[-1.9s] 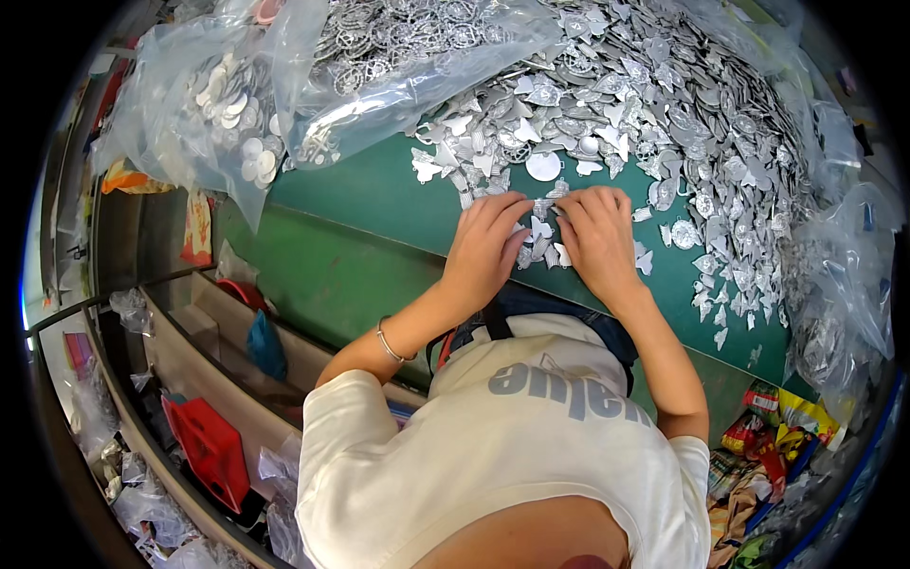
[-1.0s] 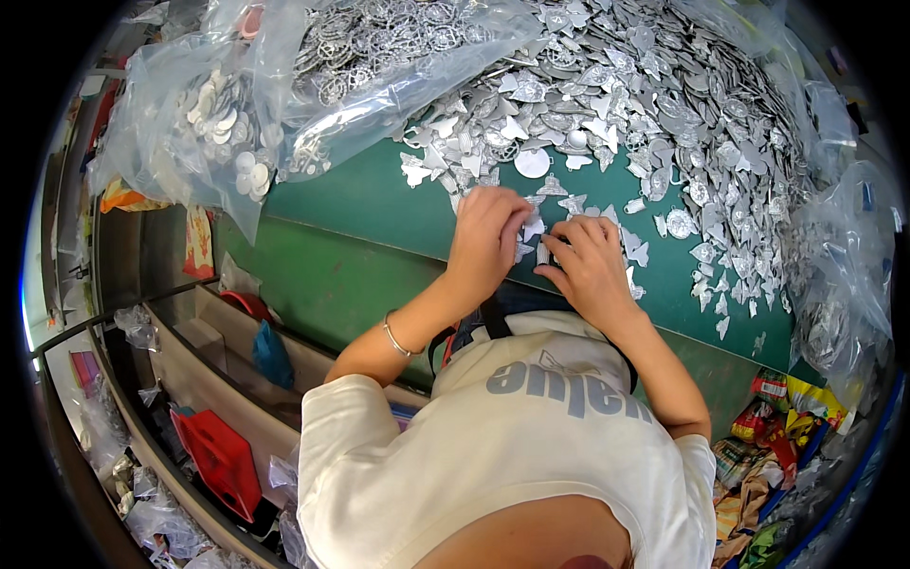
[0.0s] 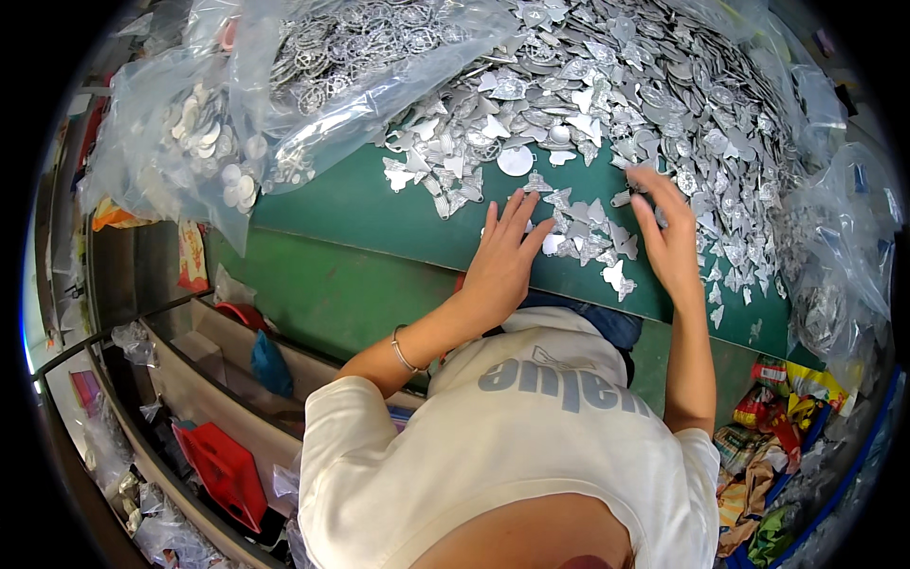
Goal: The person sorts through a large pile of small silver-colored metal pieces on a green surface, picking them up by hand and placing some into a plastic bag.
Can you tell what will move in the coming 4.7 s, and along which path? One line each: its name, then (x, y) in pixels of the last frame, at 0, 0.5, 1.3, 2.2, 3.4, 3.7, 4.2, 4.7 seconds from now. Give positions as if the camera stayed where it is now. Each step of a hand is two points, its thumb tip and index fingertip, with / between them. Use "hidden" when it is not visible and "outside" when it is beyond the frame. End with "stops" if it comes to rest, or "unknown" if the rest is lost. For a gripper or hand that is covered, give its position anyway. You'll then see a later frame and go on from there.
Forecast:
handful of butterfly-shaped metal pieces: (590, 235) (578, 239) (562, 303) (538, 308) outside hidden hidden hidden
small bunch of butterfly-shaped metal pieces: hidden (514, 220) (514, 220) (514, 220) (514, 220) (514, 220) (508, 228) (497, 256)
left hand: (526, 246)/(548, 223) (564, 267)/(600, 292) (548, 254)/(593, 275) (540, 273)/(566, 283) outside outside (506, 297)/(518, 307) (488, 257)/(530, 269)
right hand: (635, 203)/(631, 180) (593, 330)/(598, 279) (571, 301)/(570, 256) (558, 342)/(549, 317) (635, 244)/(611, 234) (631, 236)/(613, 229) (521, 249)/(529, 194) (505, 306)/(489, 268)

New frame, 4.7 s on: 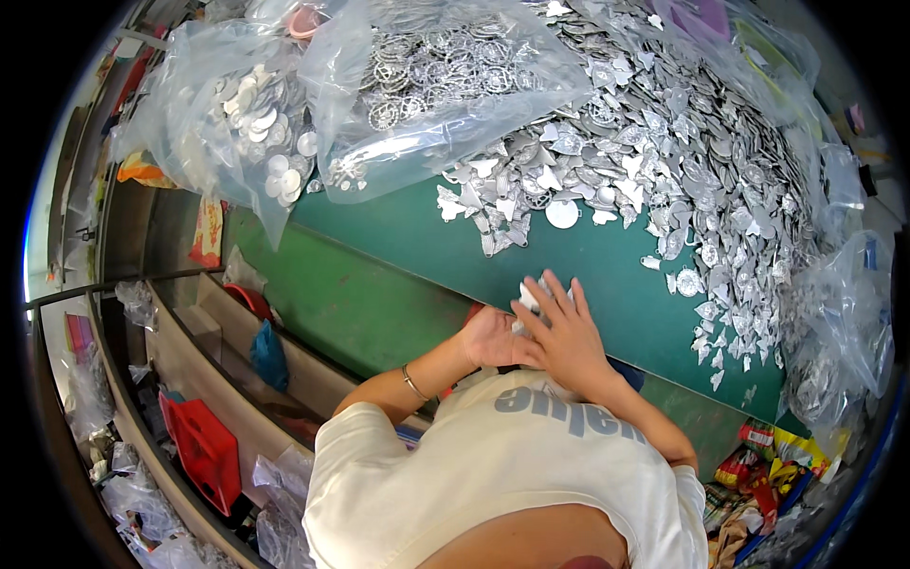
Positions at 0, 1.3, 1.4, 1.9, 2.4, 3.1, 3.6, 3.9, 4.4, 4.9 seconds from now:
left hand: (516, 295)/(555, 314) (587, 223)/(596, 200) (566, 234)/(573, 209) (559, 221)/(560, 206) (553, 207)/(554, 192) (502, 221)/(497, 212) (215, 153)/(223, 150) (138, 76)/(145, 72) unknown
right hand: (526, 345)/(518, 307) (617, 256)/(629, 223) (599, 233)/(613, 194) (593, 230)/(603, 203) (604, 217)/(612, 200) (584, 232)/(581, 228) (570, 273)/(567, 256) (575, 286)/(574, 267) (579, 283)/(580, 265) (579, 264)/(581, 224)

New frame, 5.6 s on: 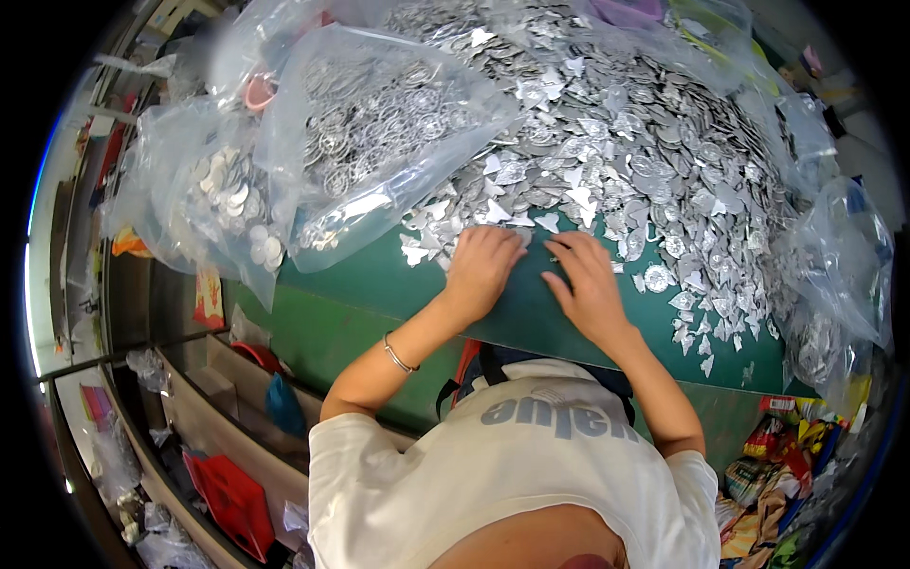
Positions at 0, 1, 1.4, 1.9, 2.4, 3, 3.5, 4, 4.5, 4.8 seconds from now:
round silver medallion: hidden hidden (626, 249) (606, 245) (630, 253) (658, 281) stops
large gray metal disc: hidden hidden hidden hidden hidden (575, 219) (575, 219) (658, 206) hidden hidden
left hand: (515, 253)/(517, 237) (569, 235)/(581, 201) (576, 276)/(589, 244) (565, 258)/(578, 228) (570, 203)/(571, 191) (561, 224)/(569, 215) (562, 229)/(571, 221) (574, 246)/(594, 227) (573, 220)/(591, 194) (605, 193)/(624, 171)
right hand: (548, 280)/(551, 250) (620, 246)/(632, 201) (610, 265)/(625, 229) (601, 263)/(616, 235) (619, 265)/(641, 243) (669, 236)/(674, 228) (751, 153)/(749, 147) (671, 211)/(657, 220) (674, 199)/(676, 181) (624, 229)/(637, 186)

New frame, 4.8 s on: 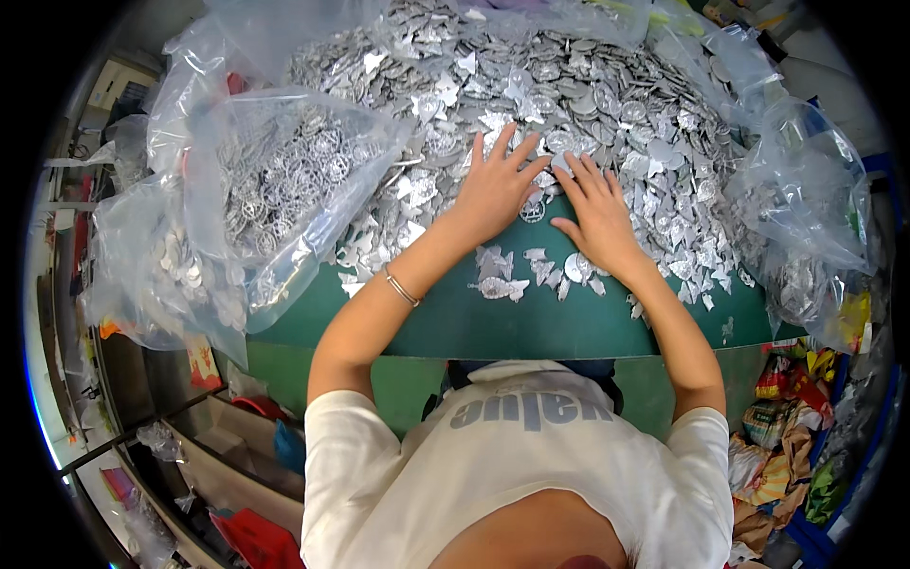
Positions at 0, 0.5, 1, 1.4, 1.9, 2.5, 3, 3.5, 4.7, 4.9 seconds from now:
stack of gray metal discs: hidden hidden hidden hidden (557, 139) (578, 169) (555, 157) (526, 198) (533, 192) (536, 207)
handful of silver discs: hidden hidden (610, 169) (629, 168) (652, 166) (625, 192) (634, 190) (645, 188) (672, 154) (674, 165)
left hand: (531, 184)/(545, 157) (491, 235)/(509, 222) (538, 176)/(558, 153) (547, 162)/(579, 146) (557, 148)/(567, 135) (569, 184)/(576, 159) (564, 162)/(556, 147) (539, 182)/(548, 179) (549, 163)/(553, 164) (560, 182)/(568, 177)
right hand: (560, 215)/(562, 169) (592, 169)/(588, 161) (598, 164)/(596, 157) (581, 181)/(594, 161) (662, 152)/(647, 149) (608, 193)/(624, 190) (583, 209)/(598, 187) (640, 179)/(641, 184) (673, 140)/(664, 143) (668, 150)/(656, 138)

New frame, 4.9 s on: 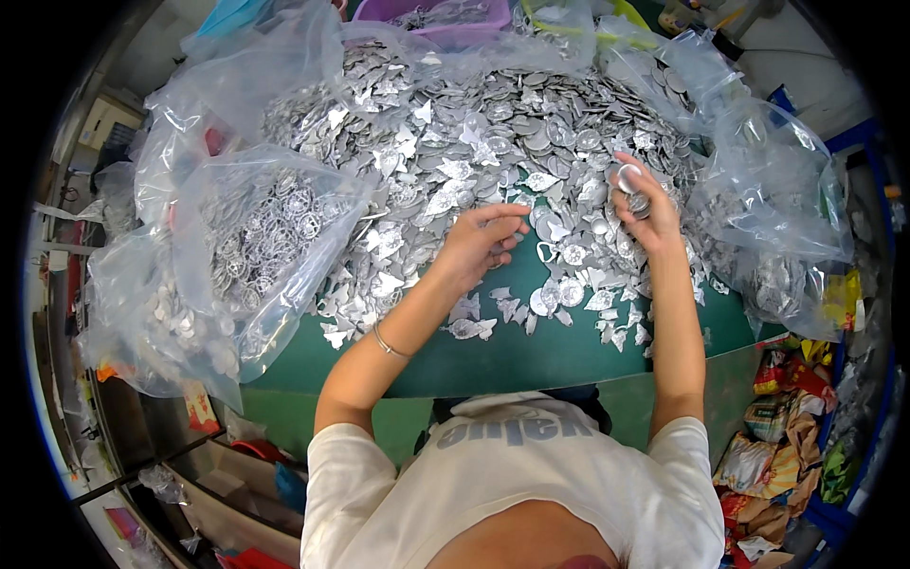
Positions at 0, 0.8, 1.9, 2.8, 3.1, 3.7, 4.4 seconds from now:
stack of gray metal discs: (498, 248) hidden hidden (504, 307) (524, 296) (434, 344) (157, 293)
handful of silver discs: (633, 188) hidden (640, 184) (567, 249) hidden hidden hidden
left hand: (518, 221)/(527, 214) (522, 259)/(531, 254) unknown
right hand: (625, 174)/(613, 163) (640, 191)/(640, 186) (643, 173)/(640, 172) (552, 223)/(546, 229) (504, 296)/(510, 271) (465, 331)/(466, 276) (509, 296)/(502, 275)

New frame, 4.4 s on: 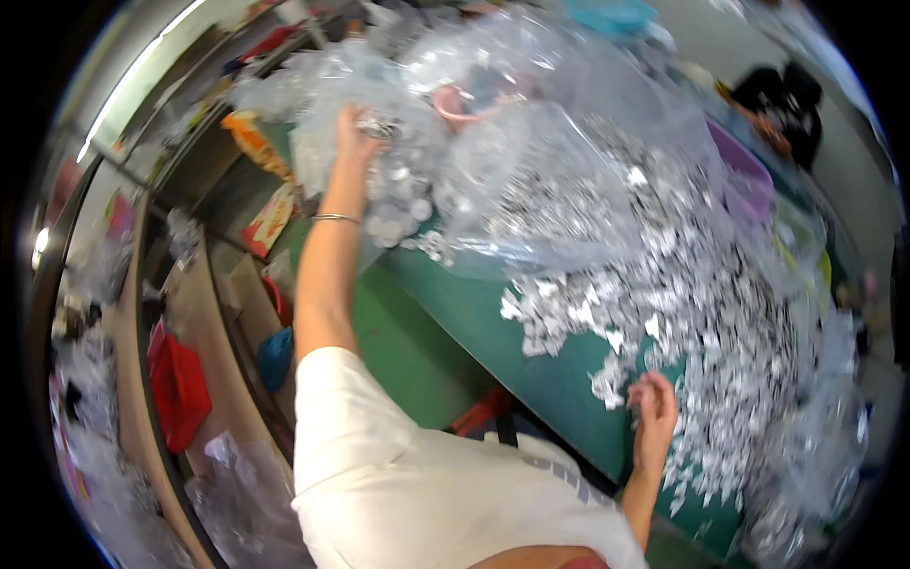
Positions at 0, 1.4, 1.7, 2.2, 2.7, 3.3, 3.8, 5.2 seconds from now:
small silver charm: hidden (710, 399) (706, 413) (718, 352) hidden hidden hidden hidden
smooth silver disc: hidden hidden hidden hidden hidden (683, 374) (711, 401) hidden
left hand: (350, 100)/(362, 104) (630, 356)/(646, 351) (621, 368)/(634, 367) (637, 367)/(653, 352) (638, 366)/(655, 354) (628, 348)/(643, 343) (614, 335)/(625, 322) (640, 368)/(652, 359)
right hand: (646, 392)/(649, 375) (719, 407)/(713, 394) (722, 398)/(716, 388) (731, 354)/(730, 341) (782, 266)/(785, 251) (675, 377)/(693, 369) (718, 393)/(717, 388) (698, 369)/(708, 362)

